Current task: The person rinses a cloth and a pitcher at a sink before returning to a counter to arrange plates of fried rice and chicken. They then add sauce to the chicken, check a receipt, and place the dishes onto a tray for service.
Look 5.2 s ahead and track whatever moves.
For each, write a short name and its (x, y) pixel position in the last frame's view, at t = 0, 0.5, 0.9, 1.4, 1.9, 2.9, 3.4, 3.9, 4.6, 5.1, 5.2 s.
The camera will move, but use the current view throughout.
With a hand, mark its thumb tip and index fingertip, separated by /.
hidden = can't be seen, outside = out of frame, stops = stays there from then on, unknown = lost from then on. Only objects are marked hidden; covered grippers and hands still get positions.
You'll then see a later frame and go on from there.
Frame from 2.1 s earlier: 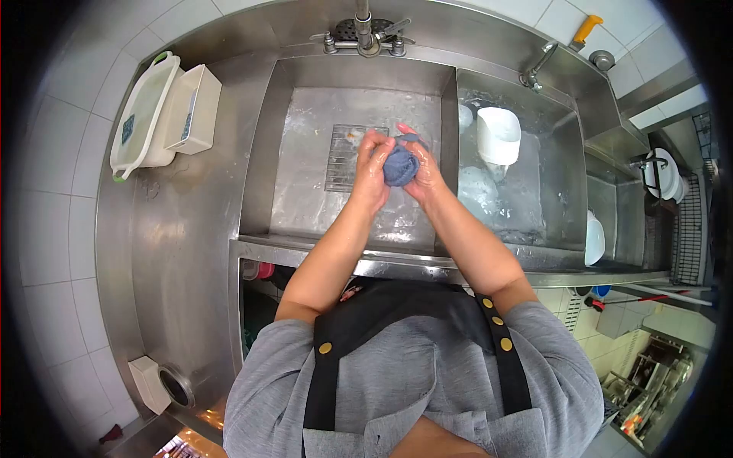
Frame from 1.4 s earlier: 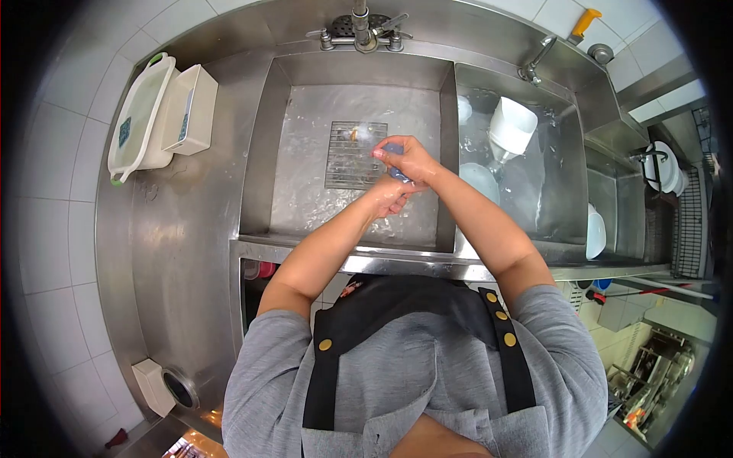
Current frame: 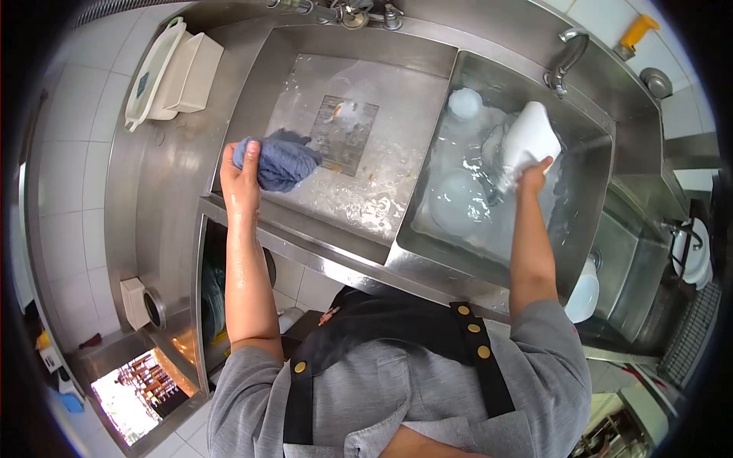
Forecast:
blue cleaning cloth: (278, 161) (262, 153) (291, 196) (347, 206) (366, 204) (326, 166) (353, 176) (322, 194) (345, 156) (366, 168) (375, 158)
white plastic pitcher: (529, 140) (492, 161) (484, 164) (450, 161) (446, 160) (565, 173) stops
left hand: (254, 142)/(254, 148) (222, 149)/(222, 138) (240, 168)/(250, 151) (363, 178)/(358, 171) (376, 185)/(381, 171) (291, 131)/(315, 150) (338, 157)/(356, 166) (302, 188)/(360, 175) (373, 186)/(371, 184) (362, 184)/(356, 163) (369, 171)/(362, 145)
right hand: (548, 157)/(525, 169) (501, 177)/(509, 179) (518, 180)/(508, 176) (519, 159)/(498, 167) (492, 148)/(493, 174) (332, 173)/(332, 158) (357, 149)/(346, 150) (296, 180)/(293, 170) (321, 149)/(335, 153) (374, 134)/(368, 145) (391, 137)/(388, 141)

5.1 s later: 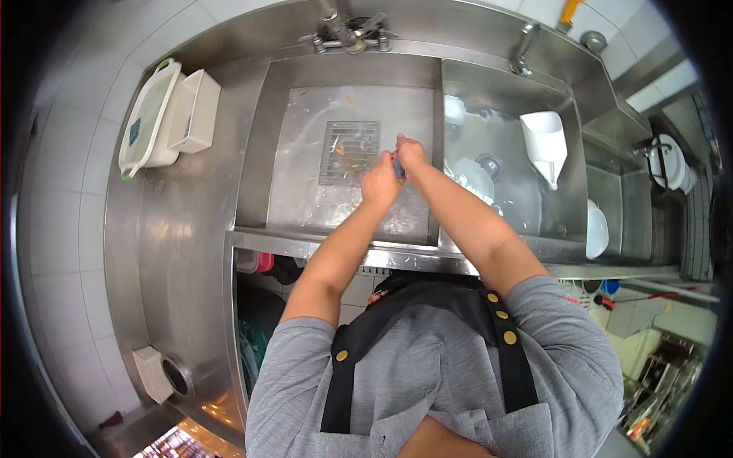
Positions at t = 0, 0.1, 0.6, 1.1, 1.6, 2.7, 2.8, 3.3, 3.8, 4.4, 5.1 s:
blue cleaning cloth: (397, 166) (408, 153) (639, 269) (659, 328) (656, 340) (661, 366) (665, 375) (648, 405) (630, 435) outside outside
left hand: (399, 179)/(389, 163) (405, 164)/(394, 143) (654, 257)/(656, 243) (679, 304)/(681, 302) (688, 317)/(689, 320) (668, 379)/(667, 379) (667, 380)/(668, 381) (645, 408)/(642, 411) (632, 435)/(627, 436) outside outside
right hand: (397, 136)/(393, 148) (418, 132)/(414, 137) (630, 290)/(626, 283) (651, 351)/(655, 347) (663, 327)/(662, 330) (663, 369)/(665, 371) (663, 380)/(666, 378) (654, 418)/(654, 420) (640, 431)/(638, 433) outside outside

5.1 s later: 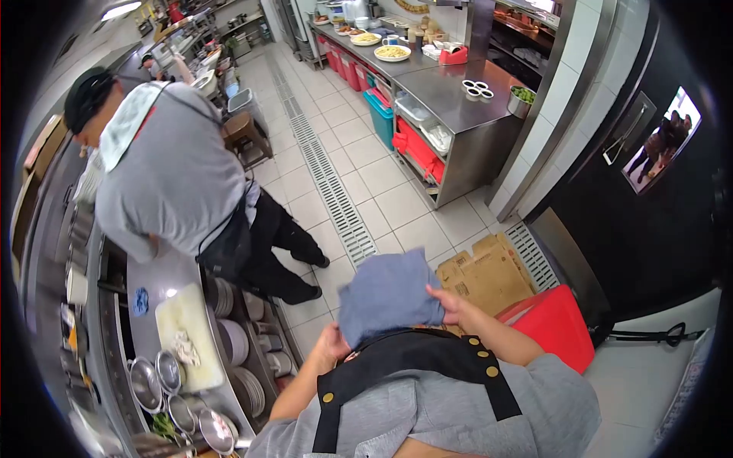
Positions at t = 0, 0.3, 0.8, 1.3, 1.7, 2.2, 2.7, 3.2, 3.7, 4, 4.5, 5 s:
blue cleaning cloth: (388, 297) (391, 254) (389, 123) (411, 67) (415, 63) (415, 50) (426, 52) (424, 70) (461, 72) (480, 68) (484, 68) (417, 78)
left hand: (343, 314)/(361, 315) (355, 251)/(349, 250) (341, 87)/(343, 85) (376, 56)/(377, 49) (393, 41)/(392, 43) (411, 44)/(416, 41) (408, 46)/(418, 45) (428, 66)/(433, 62) (467, 73)/(472, 68) (486, 69)/(488, 63) (489, 68)/(491, 64) (419, 81)/(428, 75)
right hand: (427, 285)/(411, 293) (421, 232)/(418, 229) (428, 120)/(432, 120) (453, 72)/(456, 66) (453, 62)/(454, 61) (421, 41)/(426, 37) (428, 53)/(430, 51) (468, 91)/(474, 90) (478, 109)/(490, 112) stops

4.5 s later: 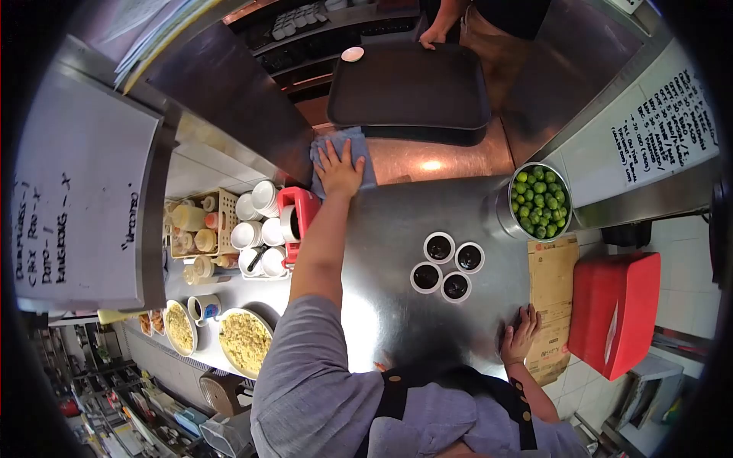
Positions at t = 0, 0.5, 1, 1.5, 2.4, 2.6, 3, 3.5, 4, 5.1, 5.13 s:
blue cleaning cloth: (342, 161) (346, 353) (510, 299) (453, 367) (234, 369) (203, 359) (235, 340) (248, 342) stops
white plate of fried rice: (246, 342) (246, 342) (246, 342) (246, 342) (246, 342) (247, 344) (276, 342) (298, 335) stops
left hand: (361, 159)/(345, 141) (371, 370)/(361, 346) (528, 327)/(539, 306) (455, 395)/(477, 389) (228, 389)/(230, 375) (208, 371)/(198, 360) (243, 356)/(234, 338) (172, 353)/(176, 351) (177, 356)/(173, 341) (140, 273)/(138, 268) (143, 265)/(141, 260)
right hand: (511, 325)/(524, 309) (527, 329)/(538, 315) (550, 374)/(551, 366) (534, 358)/(543, 347) (282, 377)/(286, 360) (271, 369)/(276, 357) (300, 362)/(305, 346) (323, 368)/(319, 367) (309, 360)/(311, 348) (279, 390)/(283, 386) (280, 393)/(286, 389)

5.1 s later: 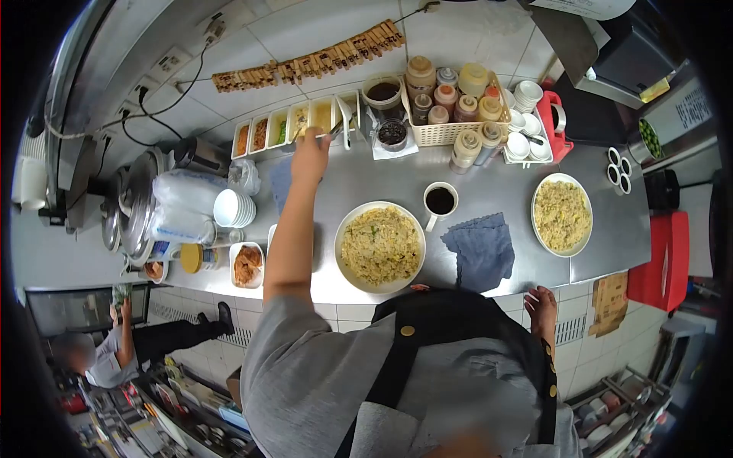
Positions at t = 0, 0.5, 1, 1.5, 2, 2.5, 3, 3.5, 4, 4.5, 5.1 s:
small metal tongs: (329, 134) (329, 118) (297, 189) (358, 248) (363, 279) (378, 271) (353, 255) (345, 243) (363, 278) (363, 286) (364, 287)
left hand: (328, 141)/(318, 137) (323, 117)/(316, 122) (303, 203)/(297, 204) (349, 260)/(348, 251) (359, 290)/(357, 279) (371, 282)/(374, 273) (349, 268)/(350, 263) (339, 256)/(339, 251) (363, 291)/(356, 279) (366, 304)/(357, 292) (366, 307)/(358, 295)
right hand: (544, 289)/(539, 288) (520, 352)/(523, 354) (534, 337)/(533, 339) (520, 304)/(518, 307) (529, 315)/(529, 318) (530, 318)/(533, 319) (526, 325)/(530, 323) (527, 320)/(530, 318) (527, 300)/(530, 298) (528, 293)/(530, 291) (528, 288)/(531, 285)

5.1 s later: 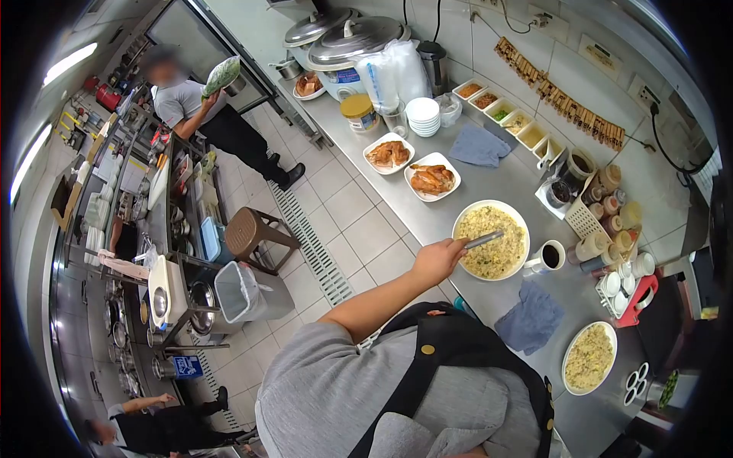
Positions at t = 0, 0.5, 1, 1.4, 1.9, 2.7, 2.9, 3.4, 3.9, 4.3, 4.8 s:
white plate of fried rice: (590, 357) (590, 357) (587, 357) (571, 346) stops
small metal tongs: (480, 240) (554, 271) (602, 337) (575, 342) (572, 370) (585, 357) (587, 341) (585, 337) (593, 345) (574, 352) (581, 211)
left hand: (467, 253)/(468, 242) (534, 278)/(547, 266) (595, 334)/(603, 329) (569, 342)/(571, 340) (567, 366)/(569, 361) (581, 351)/(581, 346) (583, 336)/(583, 332) (583, 331)/(583, 325) (573, 346)/(586, 335) (556, 349)/(572, 342) (562, 221)/(568, 215)
right hand: (509, 390)/(512, 391) (534, 421)/(532, 422) (566, 385)/(576, 392) (548, 373)/(560, 381) (550, 376)/(563, 384) (551, 377)/(565, 384) (550, 377)/(564, 383) (546, 379)/(550, 382) (535, 361)/(548, 340) (540, 358)/(555, 336) (553, 356)/(567, 335)

